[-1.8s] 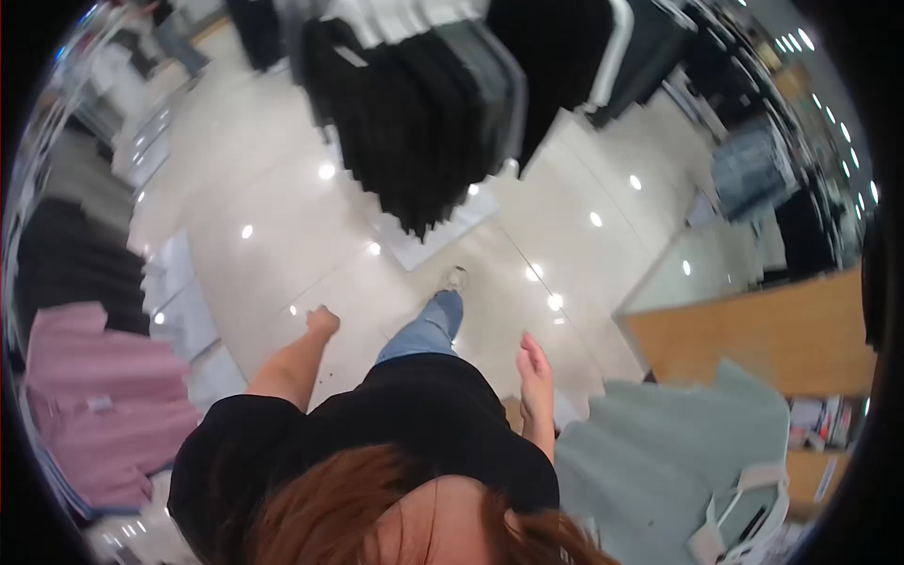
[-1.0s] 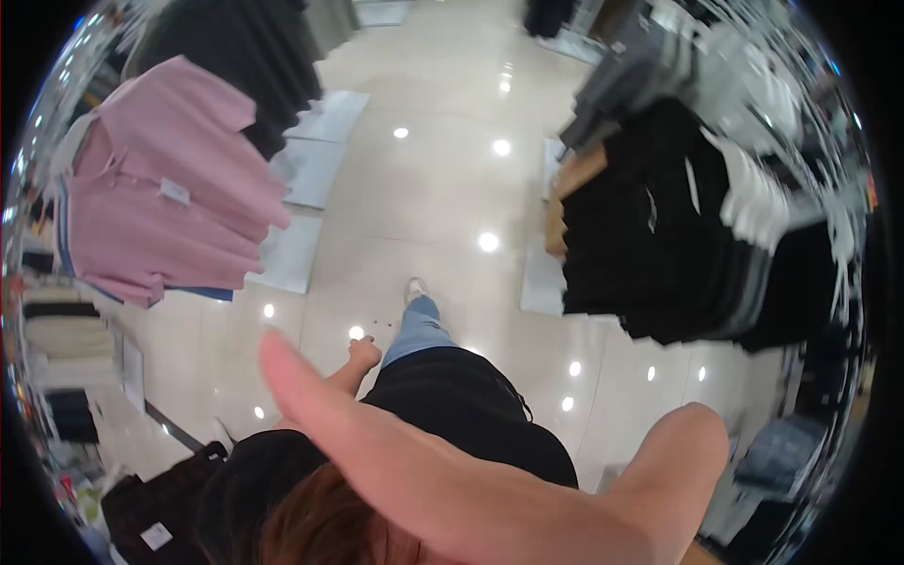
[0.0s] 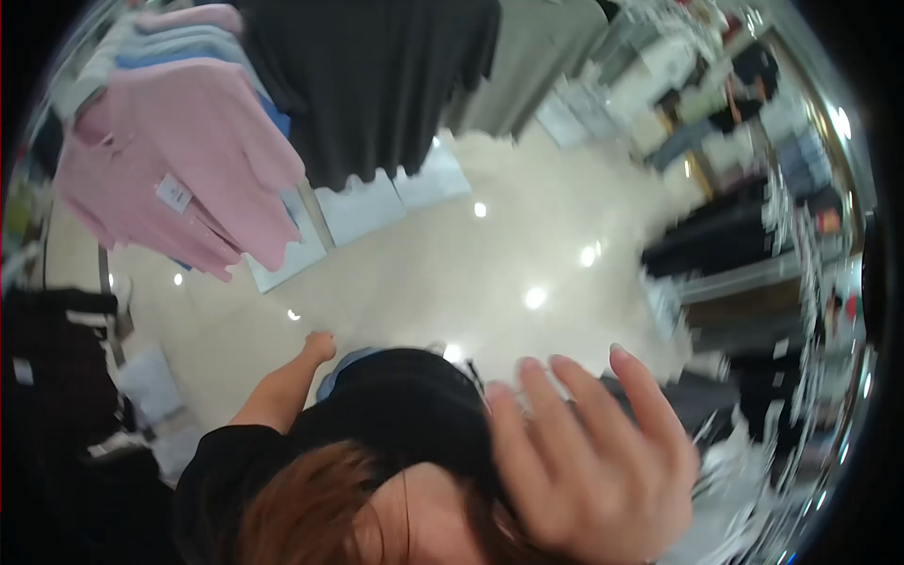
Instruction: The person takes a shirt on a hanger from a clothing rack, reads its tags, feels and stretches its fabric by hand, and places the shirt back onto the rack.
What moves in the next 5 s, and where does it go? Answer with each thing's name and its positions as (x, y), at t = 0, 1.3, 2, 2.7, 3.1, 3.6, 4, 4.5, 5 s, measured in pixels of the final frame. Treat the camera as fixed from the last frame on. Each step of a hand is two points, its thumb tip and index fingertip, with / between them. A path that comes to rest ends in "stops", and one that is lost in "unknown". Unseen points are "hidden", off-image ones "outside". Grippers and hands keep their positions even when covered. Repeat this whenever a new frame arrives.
dark gray polo shirt on white hanger: hidden hidden (434, 5) (431, 16) (434, 7) (444, 13) (449, 3) (449, 10) outside
charcoal polo shirt on white hanger: (374, 78) (378, 50) (371, 63) (373, 72) (379, 57) (393, 58) (392, 54) (386, 75) (406, 62)
left hand: (328, 346)/(332, 339) outside outside outside outside outside outside outside outside
right hand: (529, 417)/(519, 379) outside outside outside outside outside outside outside outside

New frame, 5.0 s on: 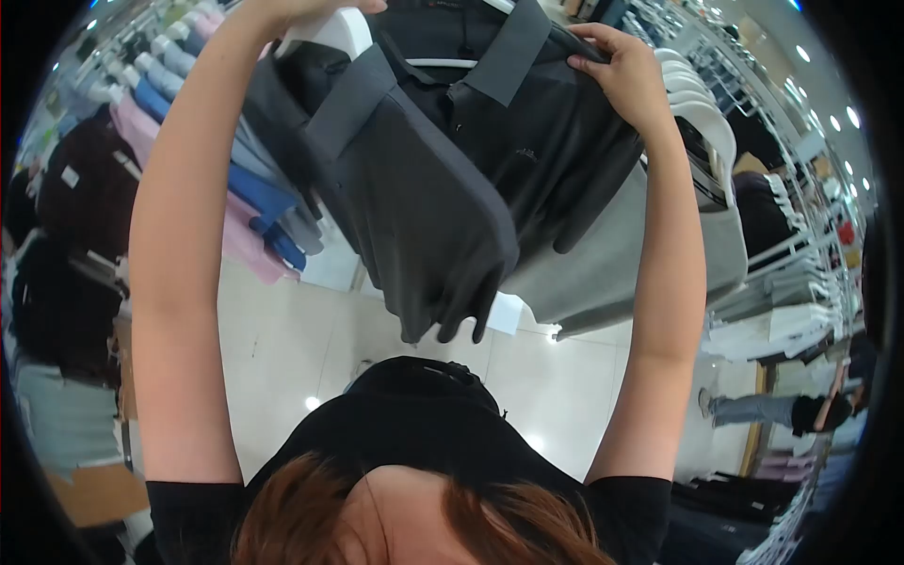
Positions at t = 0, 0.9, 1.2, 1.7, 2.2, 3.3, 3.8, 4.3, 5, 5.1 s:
dark gray polo shirt on white hanger: (530, 141) (626, 380) (466, 417) (282, 232) (272, 224) (184, 152) (304, 330) (287, 320) (290, 320) (295, 325)
charcoal polo shirt on white hanger: (403, 205) (301, 242) stops
left hand: (375, 8)/outside (391, 120)/(358, 21) (294, 313)/(309, 302) (197, 114)/(204, 91) (216, 134)/(213, 107) (208, 224)/(143, 101) (274, 300)/(307, 265) (259, 274)/(256, 281) (269, 283)/(290, 298) (276, 286)/(295, 306)
right hand: (572, 59)/(571, 28) outside/(764, 544) (630, 513)/(675, 476) (512, 176)/(520, 131) (416, 196)/(442, 165) (265, 122)/(312, 79) (342, 337)/(361, 334) (339, 350)/(358, 350) (299, 366)/(346, 348) (289, 373)/(342, 346)

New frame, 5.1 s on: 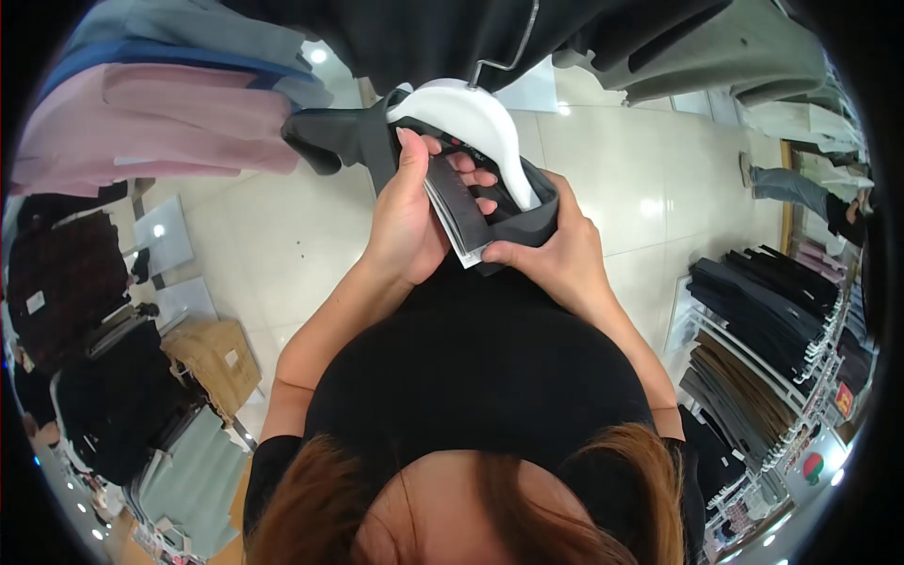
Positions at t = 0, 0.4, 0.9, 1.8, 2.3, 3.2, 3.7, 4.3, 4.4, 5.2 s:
dark gray polo shirt on white hanger: (459, 177) (464, 185) (459, 184) (453, 189) (452, 169) (450, 177) (452, 183) (442, 163) (448, 164) (467, 152)
left hand: (398, 131)/(446, 148) (428, 149)/(465, 162) (430, 153)/(454, 164) (402, 140)/(444, 148) (464, 179)/(474, 177) (353, 150)/(393, 146) (387, 181)/(396, 155) (462, 202)/(468, 190) (454, 185)/(457, 164) (462, 166)/(444, 131)
right hand: (484, 255)/(532, 176) (482, 250)/(531, 180) (483, 251)/(530, 184) (467, 261)/(518, 180) (533, 197)/(531, 183) (547, 194)/(540, 181) (511, 215)/(529, 184) (517, 216)/(549, 177) (519, 218)/(550, 176) (556, 184)/(561, 169)

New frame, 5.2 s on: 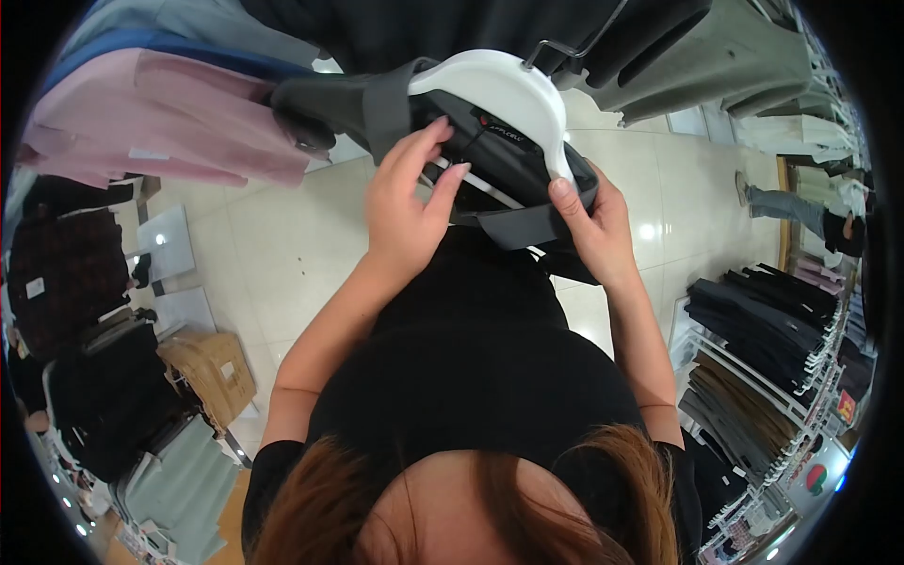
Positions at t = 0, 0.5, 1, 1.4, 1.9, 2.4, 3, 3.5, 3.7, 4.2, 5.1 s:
dark gray polo shirt on white hanger: (466, 155) (425, 175) (447, 156) (447, 151) (450, 143) (454, 147) (452, 139) (452, 137) (454, 136) (471, 157) (459, 230)
left hand: (462, 168)/(446, 136) (472, 175)/(468, 154) (449, 152)/(462, 156) (399, 180)/(432, 192) (424, 160)/(432, 123) (435, 150)/(436, 124) (388, 171)/(390, 154) (384, 241)/(390, 240) (391, 246)/(397, 245) (425, 201)/(457, 175) (312, 139)/(297, 134)
right hand: (547, 183)/(554, 174) (504, 247)/(524, 180) (525, 209)/(551, 153) (526, 192)/(551, 146) (517, 186)/(539, 148) (535, 160)/(547, 159) (589, 180)/(585, 153) (611, 170)/(615, 148) (613, 172)/(618, 150) (586, 191)/(574, 168) (550, 262)/(534, 242)

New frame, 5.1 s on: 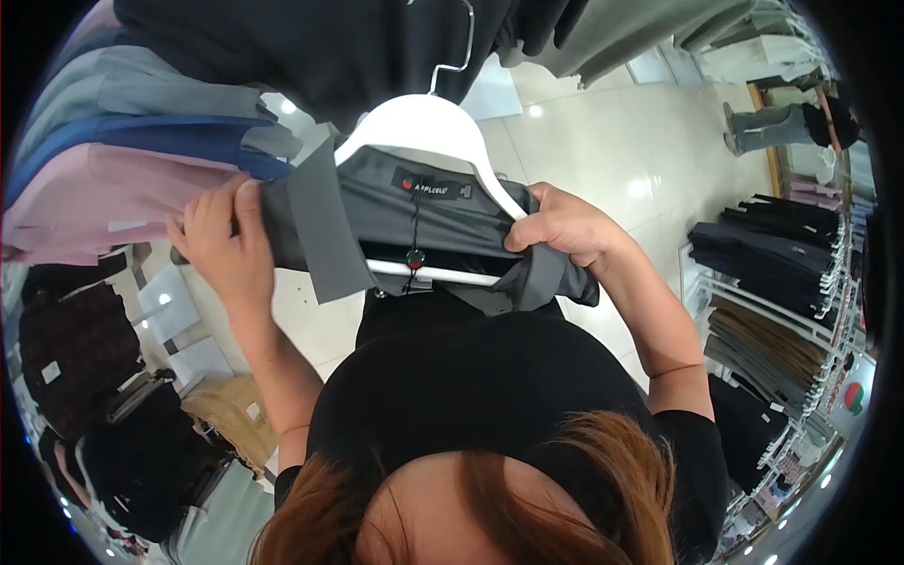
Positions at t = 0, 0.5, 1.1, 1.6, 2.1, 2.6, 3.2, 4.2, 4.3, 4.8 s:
dark gray polo shirt on white hanger: (410, 233) (410, 251) (405, 172) (380, 106) (419, 109) (407, 99) (408, 80) (354, 53) (395, 42) (456, 40)
left hand: (251, 182)/(239, 180) (250, 202)/(247, 228) (236, 202)/(227, 180) (176, 227)/(182, 215) (174, 237)/(172, 220) (161, 245)/(168, 221) (167, 243)/(178, 224) (160, 194)/(208, 45) (262, 181)/(266, 135) (178, 158)/(217, 117)
right hand: (513, 243)/(496, 226) (510, 261)/(496, 250) (554, 168)/(533, 122) (613, 74)/(588, 77) (672, 71)/(643, 69) (587, 111)/(585, 79) (689, 39)/(661, 34) unknown

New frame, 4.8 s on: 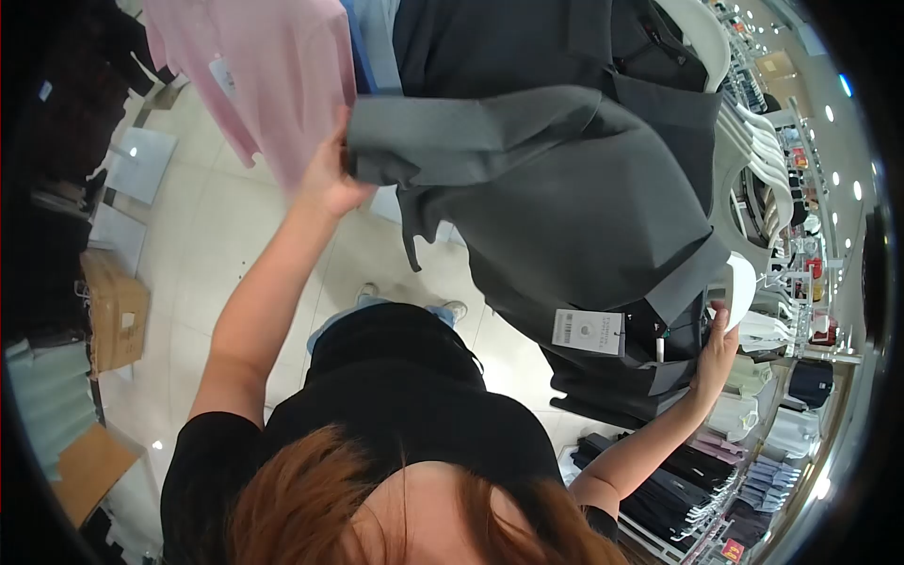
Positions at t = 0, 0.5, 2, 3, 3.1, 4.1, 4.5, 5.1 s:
dark gray polo shirt on white hanger: (572, 240) (567, 277) (596, 228) (536, 171) (529, 174) (491, 221) (490, 243) (519, 305)
left hand: (332, 105)/(380, 111) (422, 163)/(445, 167) (389, 170)/(438, 175) (381, 225)/(381, 196) (396, 264)/(393, 229) (379, 363)/(370, 353) (335, 346)/(345, 344) (422, 423)/(418, 374)
right hand: (724, 309)/(713, 302) (714, 333)/(704, 330) (752, 214)/(764, 201) (703, 261)/(724, 210) (681, 288)/(695, 243) (478, 372)/(482, 356) (527, 369)/(514, 365) (567, 410)/(558, 369)

